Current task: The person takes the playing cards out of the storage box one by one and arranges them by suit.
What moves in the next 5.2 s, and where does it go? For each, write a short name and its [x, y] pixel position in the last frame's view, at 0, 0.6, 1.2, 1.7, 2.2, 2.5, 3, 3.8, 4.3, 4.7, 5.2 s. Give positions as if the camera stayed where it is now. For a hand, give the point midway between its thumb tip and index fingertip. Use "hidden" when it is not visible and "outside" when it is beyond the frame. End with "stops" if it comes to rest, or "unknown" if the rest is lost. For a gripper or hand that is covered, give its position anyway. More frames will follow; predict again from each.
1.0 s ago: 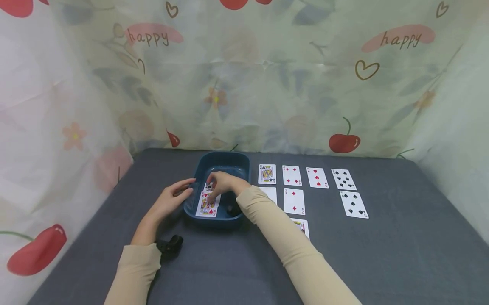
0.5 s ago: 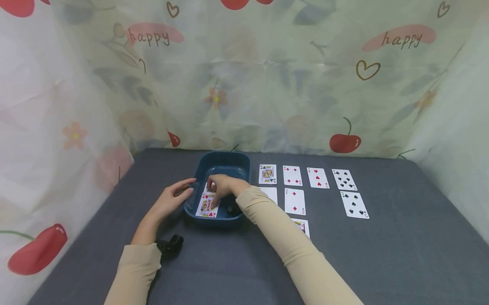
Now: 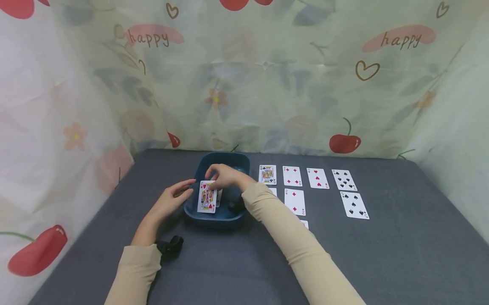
king of hearts playing card: [207, 197] [225, 174] [281, 174] [319, 191] [326, 202] stops
right hand: [210, 183] [229, 162] [280, 162] [314, 176] [320, 188] [321, 189] [317, 185] [253, 173] [217, 169] [211, 176] [215, 183]

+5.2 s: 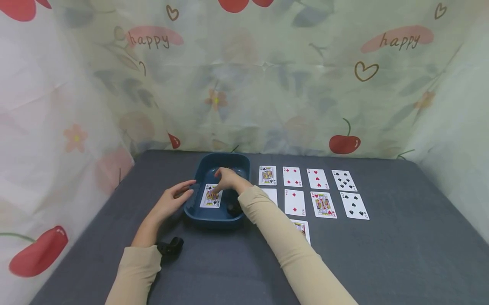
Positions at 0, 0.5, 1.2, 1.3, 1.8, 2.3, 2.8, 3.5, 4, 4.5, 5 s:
king of spades playing card: [212, 196] [211, 196] [206, 196] [205, 193] [218, 178] [263, 180] [312, 195] [357, 223] [367, 236] stops
right hand: [215, 184] [216, 188] [213, 189] [211, 185] [221, 167] [265, 166] [310, 179] [351, 206] [360, 220] [360, 221] [358, 216]

